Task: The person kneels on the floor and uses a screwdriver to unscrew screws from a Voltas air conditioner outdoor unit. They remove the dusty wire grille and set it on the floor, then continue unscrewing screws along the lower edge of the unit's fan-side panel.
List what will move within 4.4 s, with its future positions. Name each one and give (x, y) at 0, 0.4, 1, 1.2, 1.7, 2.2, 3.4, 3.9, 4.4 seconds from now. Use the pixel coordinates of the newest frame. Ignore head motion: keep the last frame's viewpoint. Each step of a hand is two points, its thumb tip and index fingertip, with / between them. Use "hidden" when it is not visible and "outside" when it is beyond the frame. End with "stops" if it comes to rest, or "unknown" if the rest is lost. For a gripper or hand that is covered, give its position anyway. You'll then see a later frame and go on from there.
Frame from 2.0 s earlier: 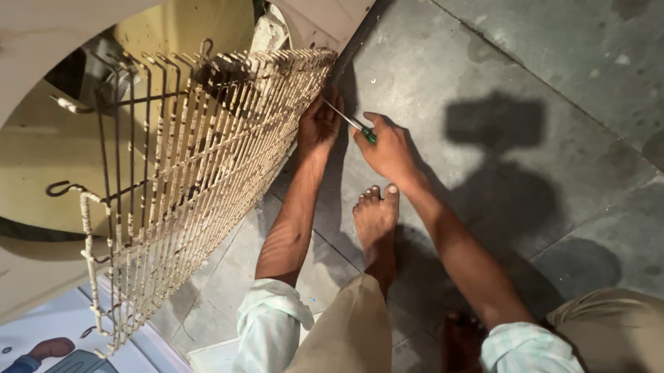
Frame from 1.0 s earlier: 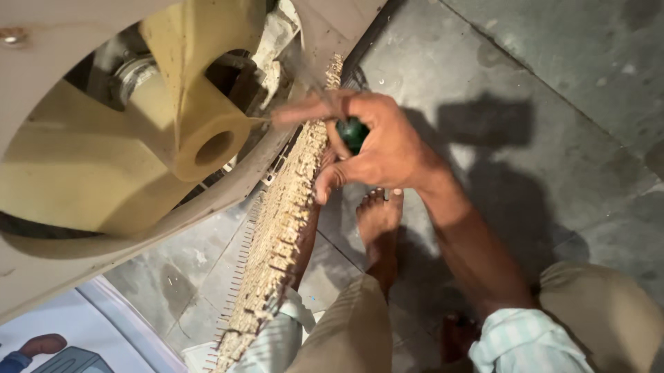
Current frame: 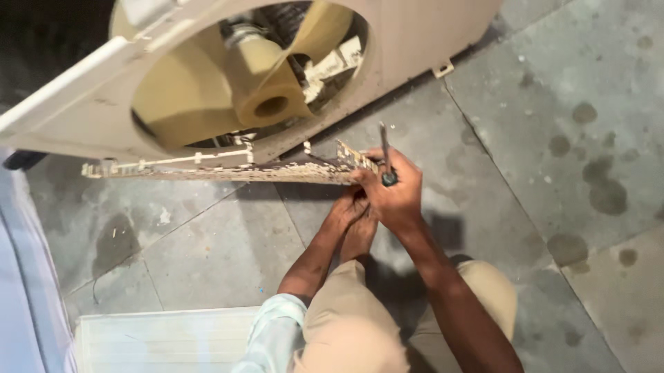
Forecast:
green-handled screwdriver: (387, 163) (396, 167) (400, 167) (400, 163) (397, 153) (387, 156) (365, 156) (360, 161) (378, 161)
dusty cream wire grille: (254, 171) (264, 165) (263, 171) (276, 168) (287, 168) (298, 159) (122, 270) (148, 268) (154, 251)
left hand: (374, 173)/(380, 165) (376, 187)/(384, 181) (336, 228)/(345, 227) (305, 241)/(311, 238) outside unknown
right hand: (356, 171)/(365, 160) (358, 175)/(368, 164) (360, 171)/(371, 157) (370, 166)/(377, 152) (378, 159)/(379, 147) (375, 162)/(379, 161) (360, 171)/(362, 163) (356, 174)/(357, 171) (370, 179)/(377, 165)

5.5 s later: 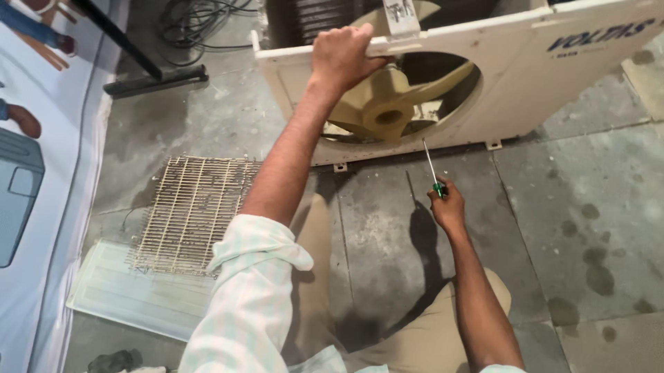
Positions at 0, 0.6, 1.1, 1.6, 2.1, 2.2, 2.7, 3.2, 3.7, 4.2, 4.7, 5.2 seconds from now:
green-handled screwdriver: (435, 176) (405, 210) (389, 177) (438, 151) (468, 170) (460, 175) (385, 192) (323, 177) (357, 147) (415, 138) (416, 143) (376, 167)
left hand: (393, 62)/(363, 42) (375, 52)/(346, 39) (347, 42)/(328, 29) (350, 47)/(329, 36) (365, 50)/(339, 40) (366, 51)/(342, 36) (356, 142)/(352, 142) (318, 157)/(314, 160) (333, 178)/(321, 184) (363, 127)/(354, 146) (367, 170)/(343, 180) (368, 203)/(350, 198)
right hand: (428, 189)/(435, 174) (400, 221)/(408, 210) (380, 193)/(391, 182) (427, 170)/(441, 158) (465, 182)/(476, 175) (456, 187)/(467, 180) (387, 199)/(392, 193) (320, 175)/(321, 172) (360, 151)/(367, 146) (412, 144)/(416, 143) (411, 151)/(415, 147) (375, 173)/(376, 166)

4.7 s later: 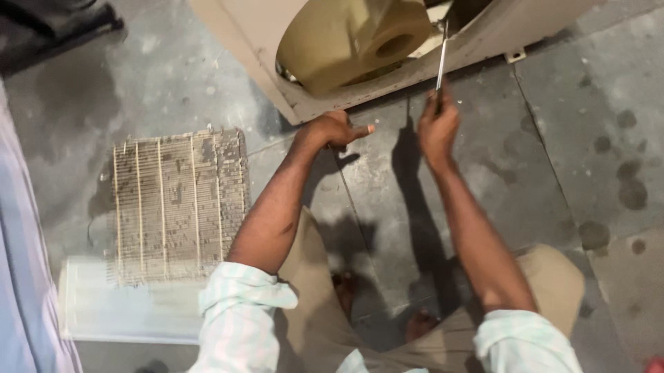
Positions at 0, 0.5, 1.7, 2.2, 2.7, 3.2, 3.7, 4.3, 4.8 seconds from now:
green-handled screwdriver: (440, 78) (385, 123) (365, 88) (371, 82) (373, 76) (365, 160) (330, 156) stops
yellowish plastic fan blade: (390, 39) (390, 39) (402, 53) (403, 55) (414, 53) (343, 64) stops
left hand: (373, 130)/(341, 147) (391, 188)/(360, 179) (363, 244)/(332, 222) (351, 248)/(322, 225) (350, 244)/(323, 224) (333, 174)/(316, 163) (310, 125)/(316, 123) stops
right hand: (434, 91)/(438, 83) (386, 132)/(385, 121) (374, 106)/(378, 82) (374, 98)/(385, 73) (374, 95)/(387, 72) (363, 161)/(364, 149) (325, 155)/(324, 144) (327, 162)/(326, 153) (327, 162)/(325, 152)

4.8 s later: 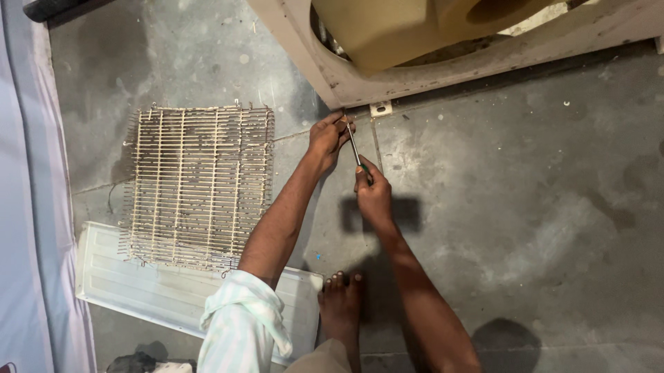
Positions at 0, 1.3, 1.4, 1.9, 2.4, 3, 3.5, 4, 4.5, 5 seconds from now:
green-handled screwdriver: (357, 156) (351, 154) (349, 160) (349, 160) (347, 155) (345, 153) (344, 151) (348, 155) stops
left hand: (348, 113)/(351, 106) (346, 116)/(347, 109) (345, 114)/(346, 108) (339, 106)/(331, 101) (338, 71)/(307, 54) (336, 71)/(305, 51) (344, 105)/(326, 102) (342, 105)/(350, 103) (345, 109)/(354, 103) (344, 110)/(354, 106)
right hand: (356, 166)/(357, 153) (344, 162)/(347, 149) (346, 162)/(341, 151) (348, 161)/(340, 152) (346, 159)/(341, 150) (353, 159)/(338, 150) (345, 156)/(340, 149) (348, 158)/(342, 149) (348, 159)/(347, 151) (350, 158)/(350, 149)

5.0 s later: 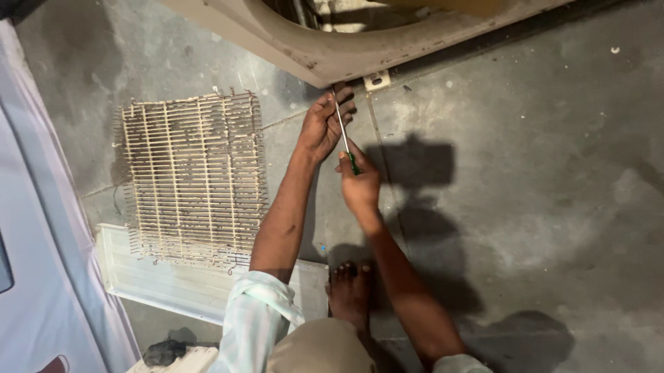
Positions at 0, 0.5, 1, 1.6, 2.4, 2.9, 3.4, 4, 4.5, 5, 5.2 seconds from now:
green-handled screwdriver: (347, 144) (343, 146) (332, 155) (332, 157) (339, 145) (345, 136) (345, 132) (346, 141) (343, 137) (346, 137) (350, 131)
left hand: (334, 89)/(346, 82) (333, 87)/(345, 79) (329, 84)/(339, 76) (325, 86)/(338, 77) (331, 80)/(342, 74) (331, 77)/(342, 72) stops
right hand: (345, 147)/(346, 135) (345, 148)/(333, 140) (336, 148)/(322, 142) (334, 150)/(314, 144) (340, 153)/(332, 136) (346, 146)/(339, 130) (343, 143)/(344, 121) (351, 141)/(342, 133) (352, 136)/(339, 131) (351, 140)/(336, 132) (347, 138)/(349, 120)

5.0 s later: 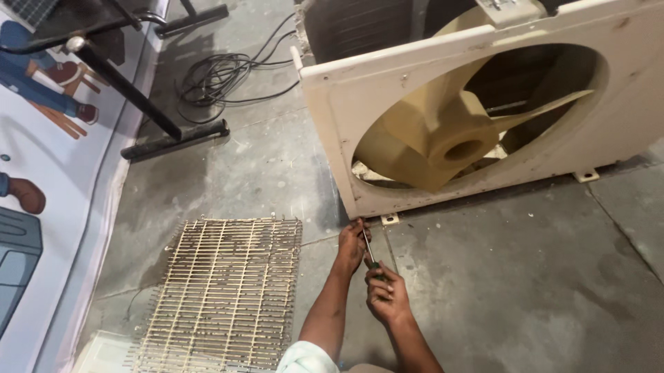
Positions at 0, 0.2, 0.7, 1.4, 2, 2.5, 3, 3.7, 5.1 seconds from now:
green-handled screwdriver: (371, 260) (373, 258) (374, 259) (378, 259) (445, 263) (527, 237) (559, 257) (525, 227) (536, 234)
left hand: (361, 214)/(365, 214) (361, 216)/(365, 216) (360, 217)/(366, 216) (360, 218)/(368, 218) (377, 222)/(382, 222) (490, 233)/(465, 240) (526, 196)/(511, 196) (506, 194)/(506, 188) (518, 193)/(511, 184)
right hand: (376, 263)/(363, 257) (371, 262)/(372, 250) (372, 266)/(366, 256) (379, 269)/(380, 260) (443, 273)/(446, 262) (530, 242)/(530, 234) (565, 258)/(552, 249) (533, 228)/(527, 227) (537, 231)/(529, 228)

